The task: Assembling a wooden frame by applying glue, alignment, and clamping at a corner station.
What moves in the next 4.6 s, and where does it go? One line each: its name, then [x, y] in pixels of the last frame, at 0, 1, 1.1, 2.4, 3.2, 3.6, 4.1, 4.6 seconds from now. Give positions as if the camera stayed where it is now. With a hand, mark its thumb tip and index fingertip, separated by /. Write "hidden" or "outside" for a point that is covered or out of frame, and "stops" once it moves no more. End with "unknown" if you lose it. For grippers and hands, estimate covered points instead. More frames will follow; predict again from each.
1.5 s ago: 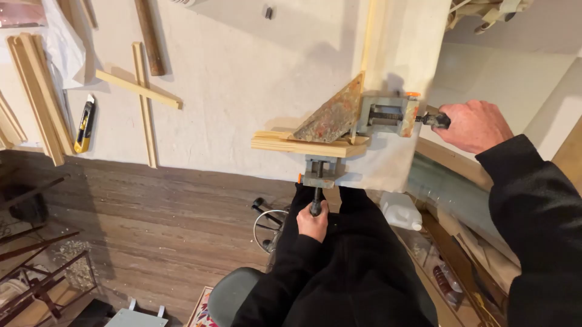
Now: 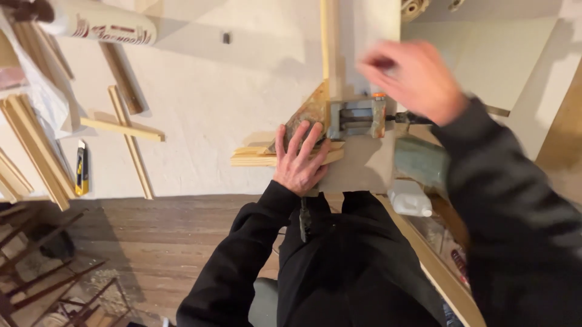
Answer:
short wooden frame piece: [280, 159] [280, 159] [280, 159] [313, 141] [305, 142] stops
black clamp screw handle: [416, 118] [404, 124] [405, 123] [452, 113] hidden hidden hidden hidden
left hand: [323, 165]/[326, 143] [326, 164]/[327, 140] [329, 166]/[326, 140] [266, 126]/[275, 120] [270, 127]/[277, 121] stops
right hand: [362, 70]/[366, 64] [400, 128]/[412, 122] [395, 131]/[407, 116] [307, 157]/[358, 145] [315, 163]/[344, 148] [314, 162]/[344, 147] [316, 162]/[346, 148] [359, 139]/[371, 141]

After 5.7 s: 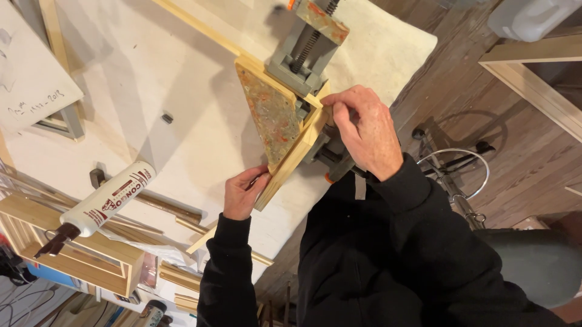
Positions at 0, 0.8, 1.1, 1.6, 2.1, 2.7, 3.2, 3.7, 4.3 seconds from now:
left hand: [266, 177]/[268, 166] [266, 176]/[268, 165] [267, 175]/[270, 166] [267, 180]/[270, 171] [265, 180]/[268, 171] [263, 181]/[266, 169] [263, 180]/[264, 169] [259, 176]/[262, 165] [249, 166]/[244, 153]
right hand: [339, 105]/[327, 103] [335, 110]/[341, 97] [332, 105]/[328, 87] [328, 107]/[337, 86] [330, 106]/[335, 77] [338, 119]/[351, 97] [336, 121]/[348, 103] [336, 118]/[345, 118] [337, 118]/[332, 108]

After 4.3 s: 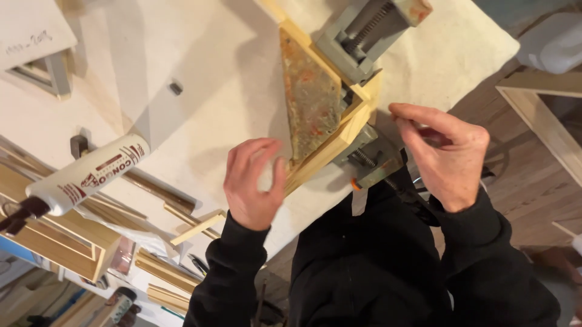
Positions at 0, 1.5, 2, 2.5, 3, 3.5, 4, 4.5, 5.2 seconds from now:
short wooden frame piece: [321, 156] [321, 156] [338, 147] [344, 144] [376, 110] [374, 119] [375, 119] [369, 121] [360, 128]
black clamp screw handle: hidden hidden hidden hidden hidden [428, 206] [426, 208] [427, 203] [408, 221]
left hand: [279, 159]/[277, 144] [323, 170]/[316, 139] [316, 175]/[311, 166] [322, 176]/[328, 161] [342, 149]/[358, 128] [345, 153]/[358, 135] [344, 155]/[359, 136] [341, 157]/[354, 136] [344, 160]/[351, 140]
right hand: [402, 117]/[397, 105] [385, 148]/[401, 133] [358, 139]/[382, 119] [363, 135]/[381, 118] [372, 135]/[385, 117] [416, 213]/[432, 188] [431, 194]/[413, 200] [449, 185]/[435, 178] [402, 214]/[418, 192]

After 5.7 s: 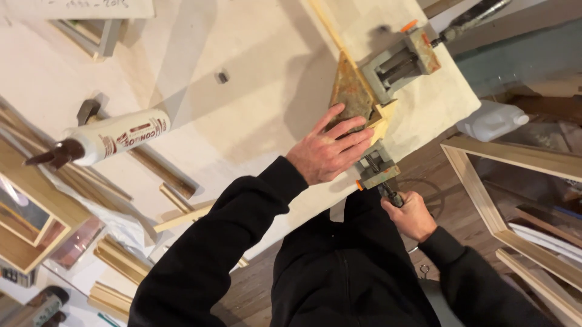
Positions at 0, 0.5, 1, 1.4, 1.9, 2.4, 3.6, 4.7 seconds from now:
short wooden frame piece: [379, 125] [296, 184] stops
black clamp screw handle: [396, 198] [380, 225] stops
small strip of metal nails: [222, 77] [222, 77] [222, 77] [228, 128] [236, 189] [235, 287] [259, 286] hidden
left hand: [356, 155]/[367, 139] [347, 205]/[348, 184] [227, 233]/[222, 227] [249, 101]/[230, 86] [238, 192]/[242, 174] [245, 275]/[247, 255] [254, 289]/[258, 273] [246, 253]/[235, 249]
right hand: [385, 196]/[393, 207] [405, 208]/[414, 178] [389, 239]/[396, 245] [427, 274]/[434, 268] [333, 264]/[327, 245] [253, 285]/[239, 277] [256, 301]/[249, 300] [267, 270]/[281, 282]

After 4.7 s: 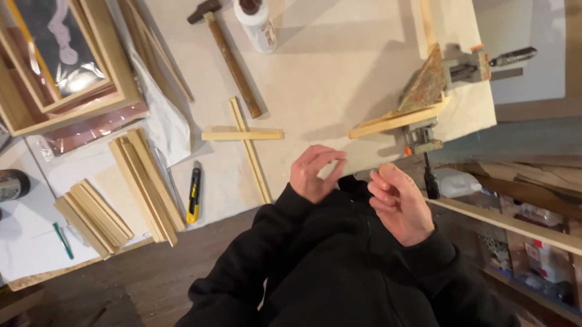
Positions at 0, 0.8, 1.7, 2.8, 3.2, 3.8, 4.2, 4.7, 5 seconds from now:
wooden-handled hammer: [230, 61] [230, 61] [230, 61] [409, 120] [506, 105] [492, 105] [488, 108] stops
left hand: [344, 161]/[343, 151] [349, 183]/[341, 178] [270, 212]/[271, 209] [360, 193]/[360, 190] [464, 153]/[460, 149] [468, 135]/[467, 133] stops
right hand: [387, 172]/[395, 185] [359, 182]/[368, 193] [272, 212]/[272, 206] [418, 163]/[423, 158] [488, 142]/[500, 133] [477, 125]/[485, 112] stops

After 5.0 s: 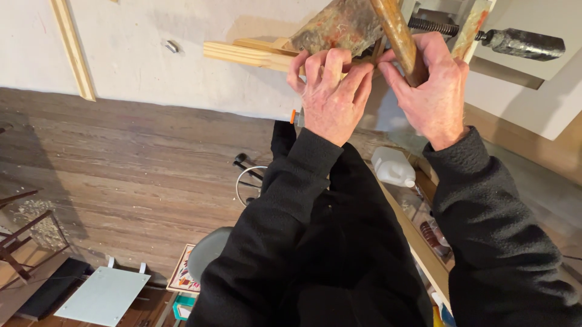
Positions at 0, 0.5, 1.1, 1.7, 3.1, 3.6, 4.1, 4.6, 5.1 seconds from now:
wooden-handled hammer: [397, 29] [398, 29] [407, 36] [440, 150] [407, 135] [402, 129] [399, 128] [402, 126] [409, 128]
right hand: [387, 65]/[404, 54] [387, 65]/[406, 53] [400, 74]/[420, 64] [430, 188]/[444, 167] [411, 177]/[422, 151] [407, 173]/[420, 146] [405, 172]/[417, 146] [406, 170]/[419, 145] [410, 170]/[424, 146]

